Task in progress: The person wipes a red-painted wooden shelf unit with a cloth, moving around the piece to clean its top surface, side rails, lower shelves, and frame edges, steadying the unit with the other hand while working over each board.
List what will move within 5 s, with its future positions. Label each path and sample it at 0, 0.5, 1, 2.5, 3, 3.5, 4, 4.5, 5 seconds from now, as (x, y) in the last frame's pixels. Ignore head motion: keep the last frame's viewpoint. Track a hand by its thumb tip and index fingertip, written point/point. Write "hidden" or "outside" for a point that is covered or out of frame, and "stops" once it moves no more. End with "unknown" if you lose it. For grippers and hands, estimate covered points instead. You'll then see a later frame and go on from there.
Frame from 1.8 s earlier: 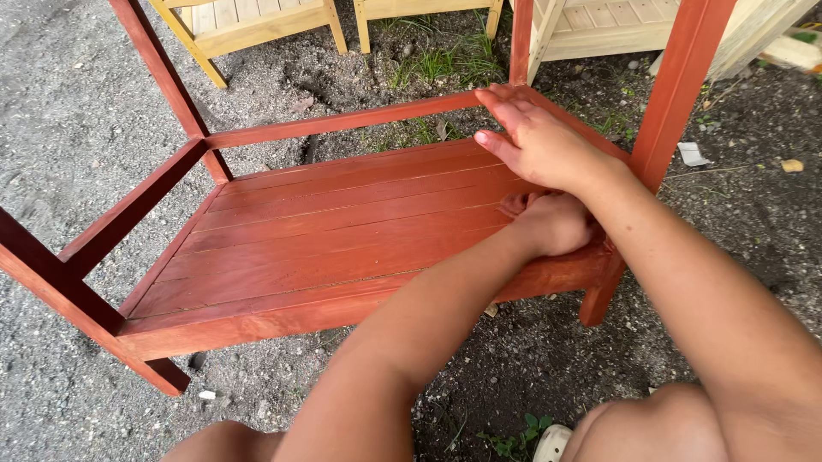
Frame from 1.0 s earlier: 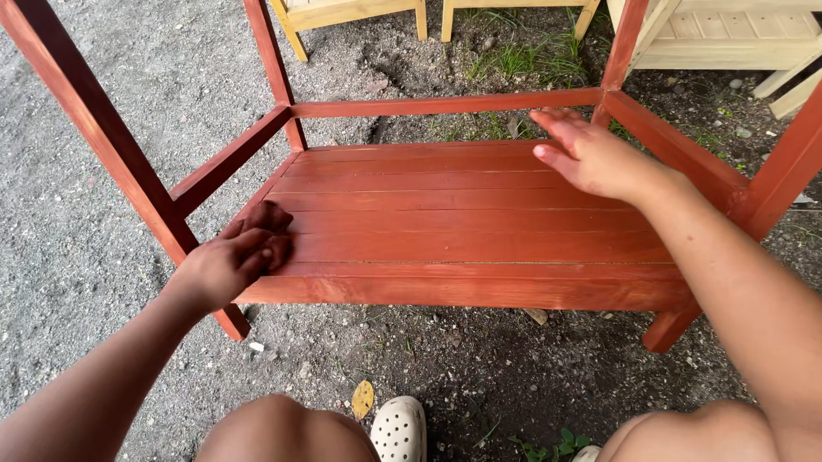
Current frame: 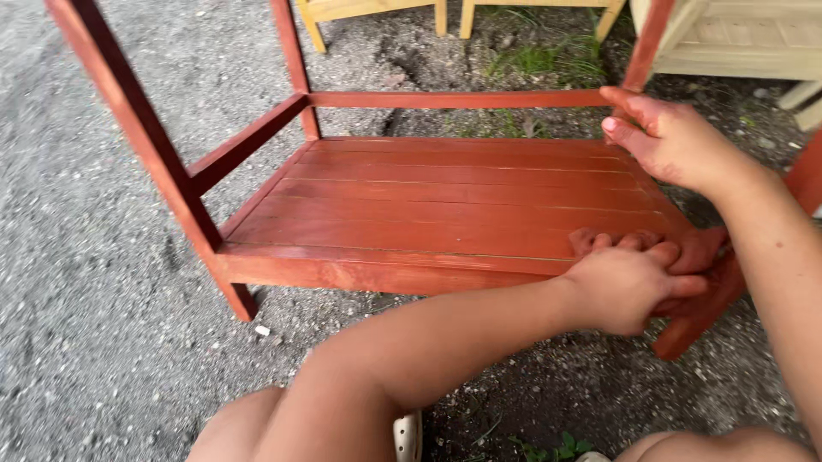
red-stained cloth: (655, 257) (309, 247) (171, 276) (277, 309) (274, 326) (266, 302) (506, 328) (635, 311) (638, 319)
left hand: (646, 316)/(700, 290) (298, 293)/(308, 274) (199, 303)/(176, 271) (295, 330)/(291, 303) (299, 315)/(285, 303) (281, 307)/(276, 291) (514, 294)/(508, 284) (639, 301)/(625, 275) (633, 285)/(623, 279)
right hand: (606, 130)/(602, 94) (465, 188)/(454, 168) (387, 221)/(381, 209) (414, 333)/(408, 317) (428, 346)/(420, 332) (462, 361)/(456, 344) (683, 402)/(671, 378) (694, 375)/(681, 349) (721, 386)/(706, 358)

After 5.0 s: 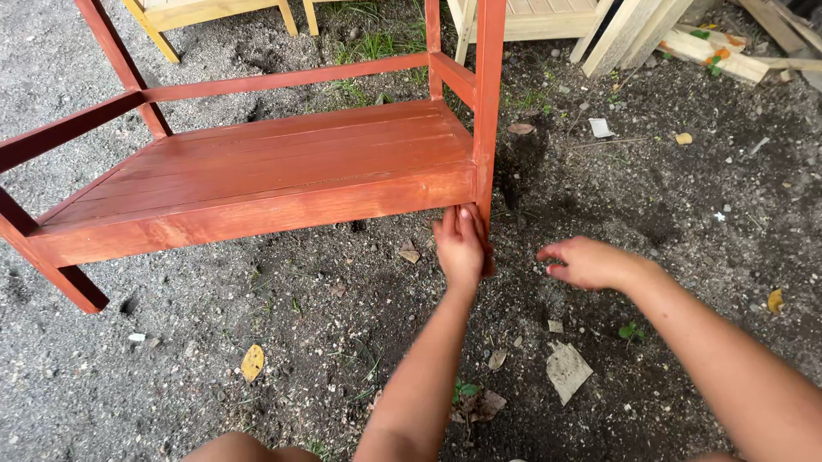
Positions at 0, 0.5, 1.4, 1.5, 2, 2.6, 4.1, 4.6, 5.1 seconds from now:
red-stained cloth: (475, 234) (488, 231) (499, 237) (509, 183) (456, 167) (53, 236) (193, 203) (112, 233) (53, 244)
left hand: (463, 205)/(460, 205) (508, 252)/(498, 226) (514, 251)/(505, 225) (529, 214)/(519, 181) (453, 204)/(471, 179) (92, 228)/(37, 224) (226, 211)/(190, 196) (156, 227)/(107, 225) (88, 227)/(42, 235)
right hand: (549, 274)/(539, 257) (539, 252)/(528, 239) (558, 253)/(546, 238) (555, 252)/(543, 236) (506, 239)/(500, 233) (436, 274)/(427, 268) (391, 264)/(385, 262) (337, 249)/(324, 242) (353, 256)/(335, 248)

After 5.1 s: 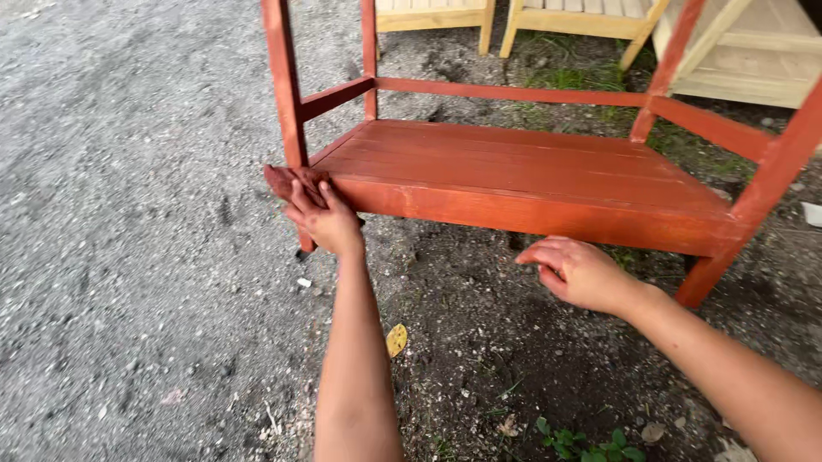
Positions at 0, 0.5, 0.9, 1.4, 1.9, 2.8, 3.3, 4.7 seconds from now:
red-stained cloth: (295, 186) (498, 194) (634, 213) (705, 239) (686, 227) outside (618, 289) outside
left hand: (322, 180)/(290, 177) (532, 202)/(502, 190) (684, 229)/(648, 208) (723, 277)/(710, 243) (678, 265)/(705, 241) outside (630, 319)/(648, 290) outside
right hand: (541, 272)/(523, 260) (657, 280)/(639, 263) outside/(795, 287) (819, 297)/(798, 274) outside outside outside (808, 144)/(800, 133)

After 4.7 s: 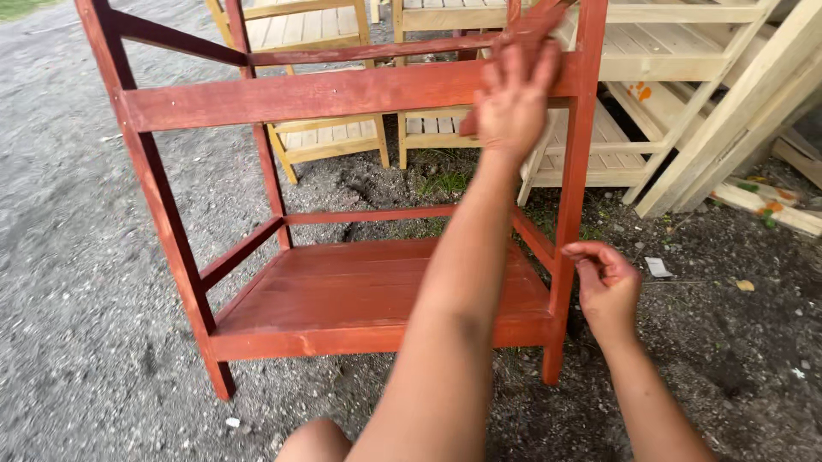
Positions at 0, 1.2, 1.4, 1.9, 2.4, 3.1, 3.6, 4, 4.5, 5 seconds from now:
red-stained cloth: (520, 51) (552, 66) (528, 59) (164, 87) (136, 11) (222, 404) (199, 332) (133, 117) (175, 296) (225, 406)
left hand: (529, 95)/(549, 40) (591, 84)/(582, 32) (538, 103)/(543, 50) (199, 107)/(171, 70) (150, 13)/outside (228, 408)/(214, 395) (229, 333)/(203, 321) (151, 74)/(136, 77) (210, 298)/(183, 286) (209, 402)/(207, 402)
right hand: (580, 256)/(573, 250) (555, 254)/(558, 249) (548, 239)/(542, 232) (411, 210)/(403, 205) (380, 212)/(370, 209) (274, 257)/(263, 258) (297, 262)/(286, 262) (296, 253)/(284, 252) (275, 274)/(264, 275) (285, 281)/(275, 284)

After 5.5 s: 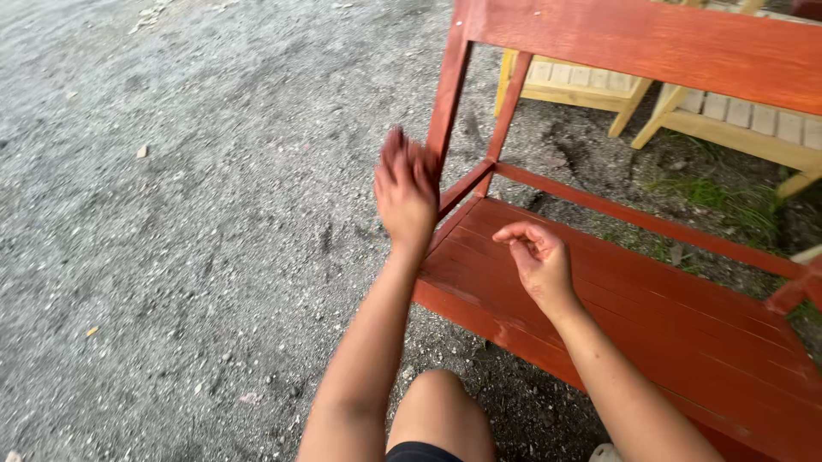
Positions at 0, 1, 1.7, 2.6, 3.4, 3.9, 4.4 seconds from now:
red-stained cloth: (406, 157) (440, 97) (429, 81) (430, 84) (404, 236) (434, 159) (474, 53)
left hand: (419, 159)/(405, 138) (465, 109)/(458, 94) (461, 87)/(455, 74) (469, 91)/(466, 75) (426, 241)/(429, 227) unknown
right hand: (512, 242)/(502, 238) (554, 197)/(543, 194) (533, 199)/(523, 198) (542, 205)/(530, 203) (543, 211)/(532, 211) (567, 207)/(554, 205) (534, 226)/(522, 226)

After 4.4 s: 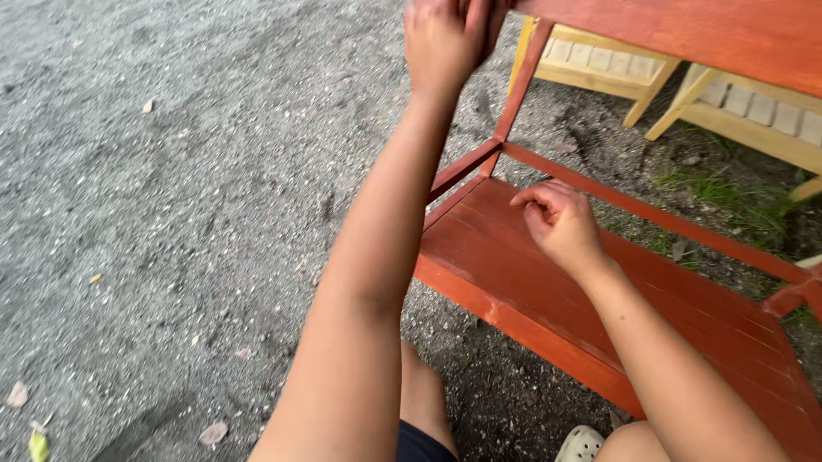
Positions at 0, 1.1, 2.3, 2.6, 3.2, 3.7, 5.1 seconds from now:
red-stained cloth: (485, 19) (371, 233) outside outside outside outside hidden
left hand: (476, 14)/(461, 8) (355, 216)/(361, 214) outside outside outside outside unknown
right hand: (530, 203)/(519, 202) (486, 197)/(476, 198) (587, 99)/(574, 85) outside outside outside outside

